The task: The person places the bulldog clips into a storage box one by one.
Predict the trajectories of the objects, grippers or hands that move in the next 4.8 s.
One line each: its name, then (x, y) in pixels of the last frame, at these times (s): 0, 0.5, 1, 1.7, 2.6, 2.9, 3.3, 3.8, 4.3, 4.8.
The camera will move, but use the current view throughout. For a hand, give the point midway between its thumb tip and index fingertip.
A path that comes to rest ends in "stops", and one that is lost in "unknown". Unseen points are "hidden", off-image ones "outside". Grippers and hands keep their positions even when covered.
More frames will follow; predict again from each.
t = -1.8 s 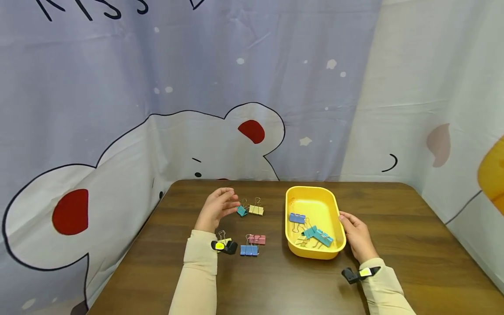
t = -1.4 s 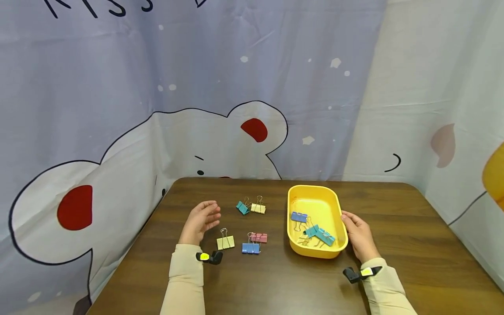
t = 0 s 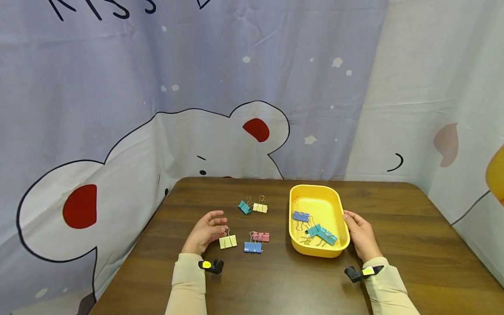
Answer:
large pale yellow binder clip: (228, 242) (228, 241) (232, 228) (262, 209) (299, 218) (306, 236) stops
left hand: (225, 219) (226, 219) (227, 209) (255, 192) (298, 196) (300, 192) (281, 185) (251, 177) (245, 182) (246, 187)

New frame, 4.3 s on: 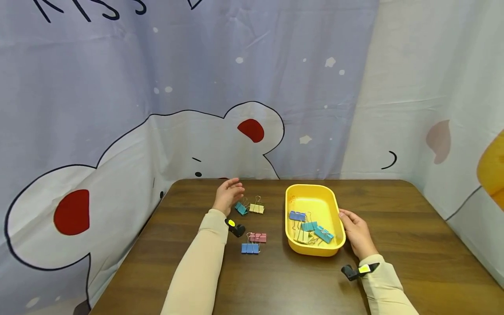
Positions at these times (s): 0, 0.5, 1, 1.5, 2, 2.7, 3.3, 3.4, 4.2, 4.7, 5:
teal binder clip: (241, 208) (241, 208) (243, 211) (242, 211) (241, 206) (247, 190) (259, 182) (263, 183) (290, 187) (303, 202) (303, 202)
left hand: (241, 183) (242, 188) (245, 194) (245, 196) (239, 192) (242, 179) (253, 171) (257, 171) (285, 175) (280, 169) (266, 172)

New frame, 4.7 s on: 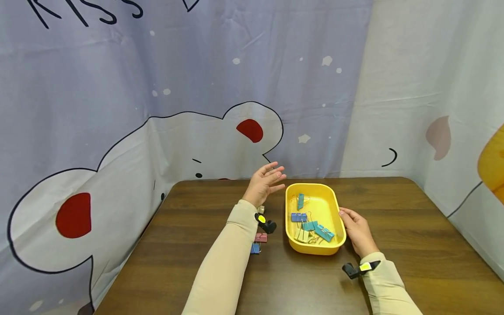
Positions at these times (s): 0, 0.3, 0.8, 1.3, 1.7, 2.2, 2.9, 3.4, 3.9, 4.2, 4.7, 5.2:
pale yellow binder clip: (261, 209) (261, 209) (261, 209) (261, 209) (261, 209) (259, 210) (267, 196) (285, 195) (303, 199) (304, 210) stops
left hand: (279, 168) (266, 172) (254, 180) (255, 184) (261, 190) (260, 194) (260, 180) (279, 180) (298, 181) (299, 175) (275, 175) (249, 193)

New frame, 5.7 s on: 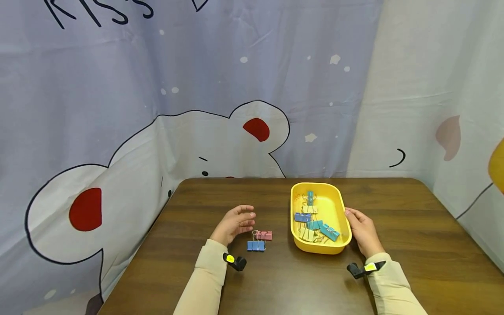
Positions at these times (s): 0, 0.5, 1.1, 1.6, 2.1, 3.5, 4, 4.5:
blue binder clip: (256, 246) (256, 246) (256, 245) (254, 241) (259, 233) (308, 234) stops
left hand: (254, 211) (256, 222) (255, 223) (253, 218) (257, 210) (288, 178) (259, 191) (254, 211)

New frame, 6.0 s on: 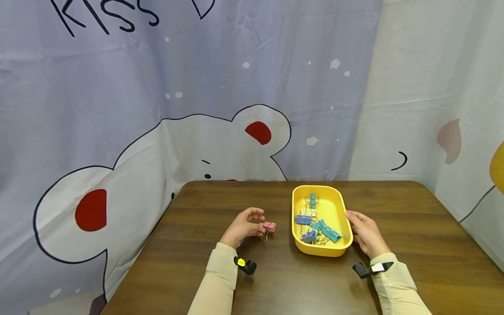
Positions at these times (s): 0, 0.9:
pink binder clip: (268, 227) (299, 202)
left hand: (264, 219) (293, 195)

